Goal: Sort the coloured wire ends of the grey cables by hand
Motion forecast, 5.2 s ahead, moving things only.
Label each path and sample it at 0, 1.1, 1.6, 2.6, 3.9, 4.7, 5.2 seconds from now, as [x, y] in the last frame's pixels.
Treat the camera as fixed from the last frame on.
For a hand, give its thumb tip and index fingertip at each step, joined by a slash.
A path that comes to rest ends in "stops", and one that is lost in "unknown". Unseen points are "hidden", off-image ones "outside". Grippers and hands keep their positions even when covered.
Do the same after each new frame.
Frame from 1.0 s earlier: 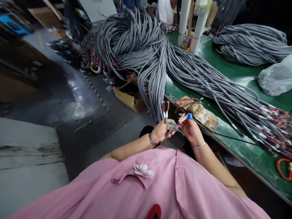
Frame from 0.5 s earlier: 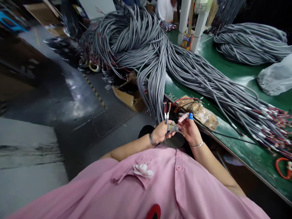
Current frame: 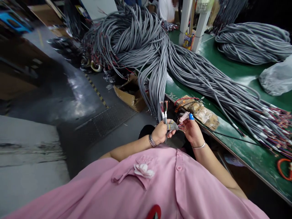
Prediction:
right hand: [190, 115]/[184, 117] [192, 114]/[184, 118] [193, 113]/[184, 117] [191, 113]/[185, 117] [189, 119]/[183, 124] [190, 114]/[183, 116] [191, 115]/[185, 117]

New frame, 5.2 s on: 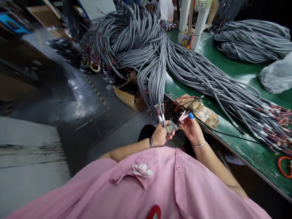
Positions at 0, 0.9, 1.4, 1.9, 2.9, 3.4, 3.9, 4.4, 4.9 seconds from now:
right hand: [191, 114]/[184, 116] [189, 113]/[183, 115] [192, 113]/[184, 116] [190, 115]/[185, 118] [193, 114]/[184, 116] [192, 114]/[184, 117] [190, 112]/[182, 115] [190, 112]/[183, 115] [191, 118]/[180, 124]

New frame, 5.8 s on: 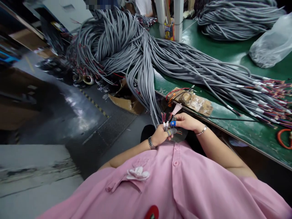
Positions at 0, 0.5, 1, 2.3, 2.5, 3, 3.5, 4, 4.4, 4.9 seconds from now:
bunch of grey cables with coloured wire ends: [165, 125] [158, 121] [154, 119] [157, 114] [159, 115] [158, 115] [156, 113] [158, 113] [156, 116] [155, 116]
left hand: [177, 130]/[173, 133] [172, 124]/[170, 127] [167, 121]/[166, 125] [169, 117]/[170, 120] [170, 118]/[170, 121] [169, 120]/[169, 123] [167, 116]/[168, 120] stops
right hand: [172, 123]/[173, 125] [173, 123]/[175, 124] [175, 119]/[177, 122] [180, 105]/[175, 111] [180, 104]/[175, 110] [184, 104]/[175, 110] [180, 105]/[175, 110] [179, 106]/[174, 107] [182, 104]/[175, 110] [180, 105]/[176, 109]

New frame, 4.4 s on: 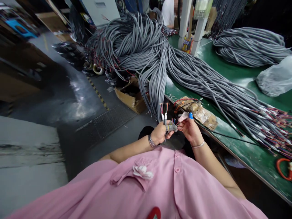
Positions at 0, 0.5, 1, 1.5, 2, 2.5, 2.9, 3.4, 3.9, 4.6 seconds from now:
right hand: [191, 114]/[182, 118] [189, 115]/[183, 117] [188, 112]/[183, 116] [188, 115]/[183, 117] [189, 114]/[183, 118] [191, 114]/[184, 117] [188, 115]/[183, 116] [190, 115]/[183, 117] [188, 114]/[184, 116] [179, 126]/[177, 126]

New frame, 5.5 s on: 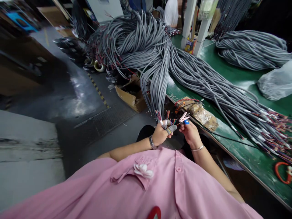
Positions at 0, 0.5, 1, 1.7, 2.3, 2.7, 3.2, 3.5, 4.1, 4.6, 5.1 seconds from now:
bunch of grey cables with coloured wire ends: [164, 123] [167, 121] [165, 122] [167, 130] [168, 140] [146, 129] [165, 128] [165, 129] [157, 126] stops
left hand: [177, 126]/[172, 129] [180, 124]/[176, 126] [178, 125]/[173, 127] [176, 134]/[175, 136] [173, 144]/[171, 148] [143, 121]/[151, 121] [175, 134]/[175, 133] [175, 135]/[171, 137] [168, 128]/[167, 130] [169, 130]/[167, 134] [169, 131]/[167, 135]
right hand: [186, 121]/[183, 123] [191, 115]/[183, 118] [194, 116]/[185, 119] [184, 131]/[182, 129] [177, 139]/[176, 137] [178, 142]/[178, 142] [175, 130]/[176, 130] [172, 130]/[172, 131] [172, 131]/[173, 131] [170, 128]/[170, 128] [170, 130]/[169, 128]

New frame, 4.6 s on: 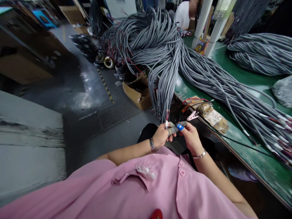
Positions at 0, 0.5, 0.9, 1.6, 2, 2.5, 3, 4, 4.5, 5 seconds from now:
bunch of grey cables with coloured wire ends: [167, 123] [166, 124] [165, 123] [165, 124] [164, 122] [163, 121] [166, 123] [177, 115] [177, 116] [173, 116]
left hand: [178, 128]/[175, 132] [177, 128]/[174, 133] [177, 127]/[174, 131] [176, 126]/[174, 129] [175, 124]/[173, 127] [174, 124]/[173, 127] [177, 125]/[173, 130] [188, 123]/[184, 127] [187, 125]/[183, 128] [183, 123]/[182, 126]
right hand: [179, 126]/[178, 126] [178, 127]/[177, 125] [179, 126]/[177, 126] [180, 127]/[180, 128] [179, 127]/[179, 129] [178, 129]/[179, 133] [182, 127]/[181, 127] [201, 113]/[192, 115] [204, 114]/[193, 117] [200, 113]/[192, 117]

